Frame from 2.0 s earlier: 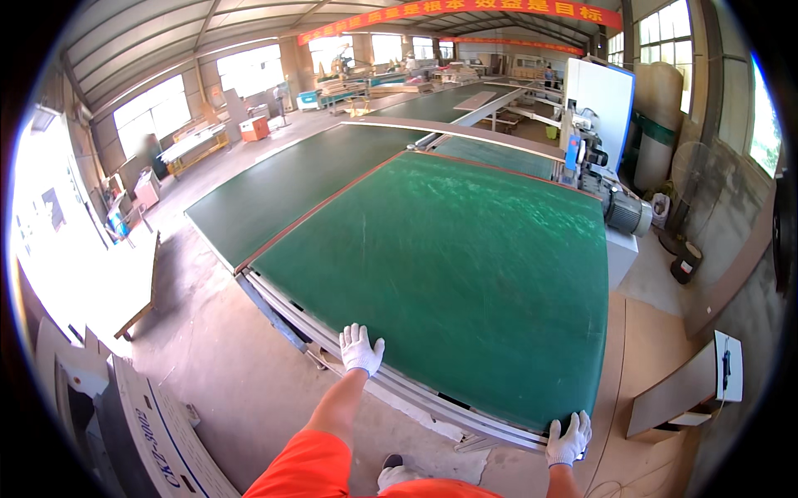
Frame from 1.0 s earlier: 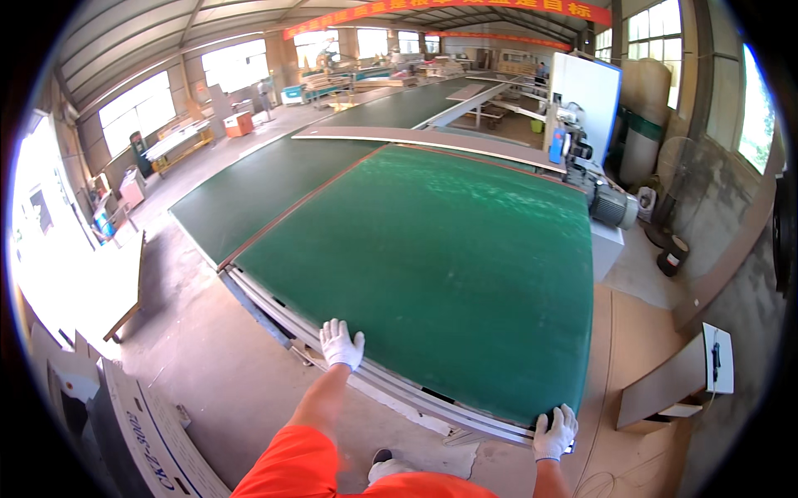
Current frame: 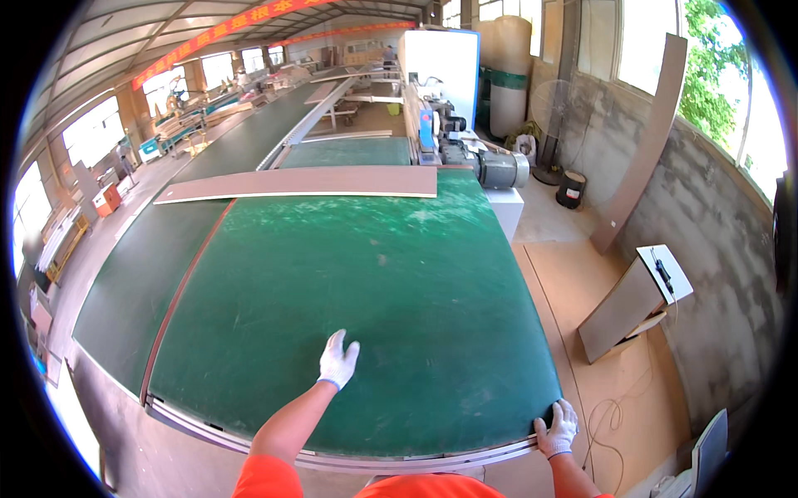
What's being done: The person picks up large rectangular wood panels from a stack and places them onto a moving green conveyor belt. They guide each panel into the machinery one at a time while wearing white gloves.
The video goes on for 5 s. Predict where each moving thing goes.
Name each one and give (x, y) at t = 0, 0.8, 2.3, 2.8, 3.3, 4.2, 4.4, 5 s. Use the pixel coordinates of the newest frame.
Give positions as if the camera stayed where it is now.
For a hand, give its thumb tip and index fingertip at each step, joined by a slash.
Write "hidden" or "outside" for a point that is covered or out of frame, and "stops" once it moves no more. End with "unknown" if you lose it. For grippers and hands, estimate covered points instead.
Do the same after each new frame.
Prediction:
narrow pinkish-brown wood panel: (303, 183) (290, 206) (219, 456) stops
left hand: (356, 344)/(342, 330) (374, 259)/(373, 243) (282, 417)/(257, 408) (292, 424)/(266, 422) (289, 425)/(265, 423) (295, 425)/(273, 418) unknown

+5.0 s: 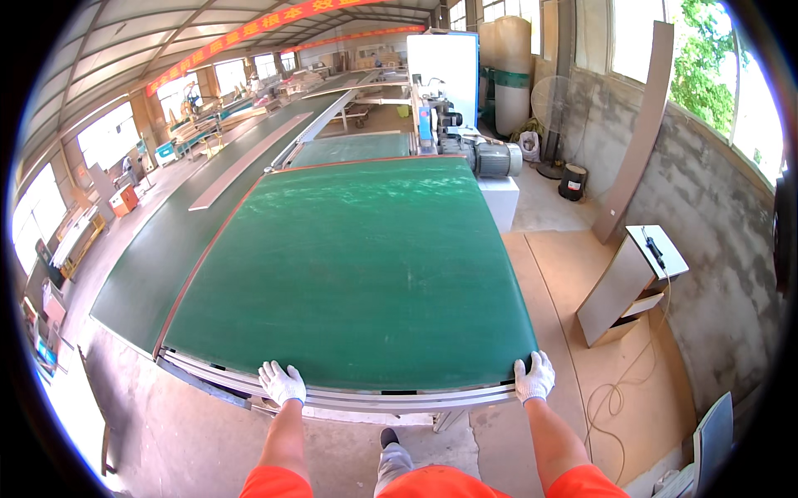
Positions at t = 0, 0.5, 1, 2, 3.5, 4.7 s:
right hand: (519, 364)/(536, 355) (519, 364)/(535, 355) (517, 364)/(534, 355) (533, 361)/(552, 368) (538, 361)/(554, 367) (543, 355)/(553, 365)

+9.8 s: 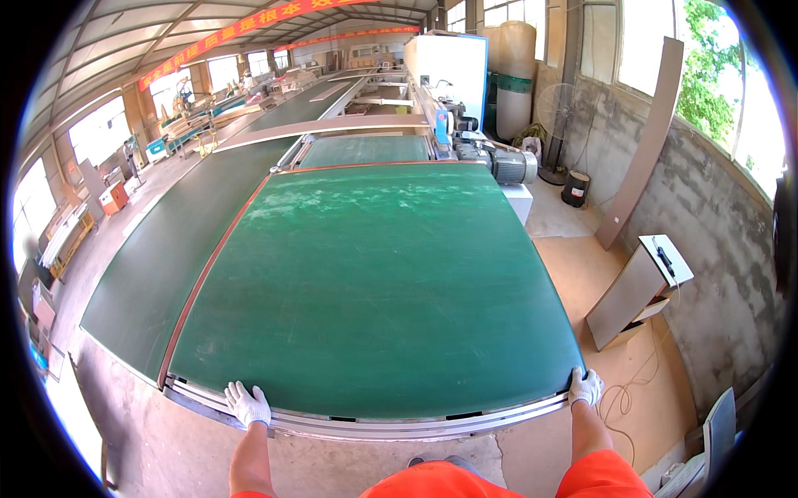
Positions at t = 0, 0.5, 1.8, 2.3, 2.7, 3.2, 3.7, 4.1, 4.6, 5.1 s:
wide pinkish-brown wood panel with white sticker: (324, 124) (324, 124) (324, 124) (324, 124) (324, 124) (324, 124) (324, 124) (324, 124) (288, 175) (270, 177)

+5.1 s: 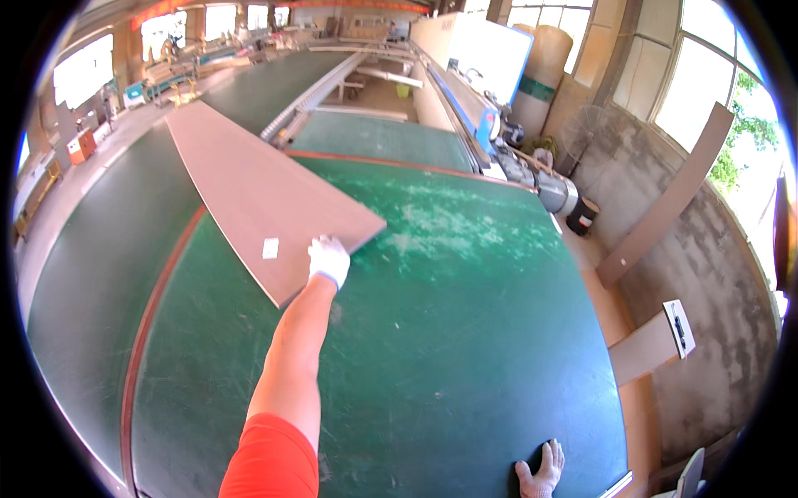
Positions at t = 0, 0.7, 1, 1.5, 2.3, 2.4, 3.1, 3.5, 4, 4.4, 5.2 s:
wide pinkish-brown wood panel with white sticker: (256, 190) (66, 283) hidden hidden hidden hidden hidden hidden hidden hidden hidden
right hand: (518, 466)/(545, 445) (414, 470)/(436, 437) (433, 477)/(454, 449) (567, 490)/(590, 478) (612, 464)/(625, 461) stops

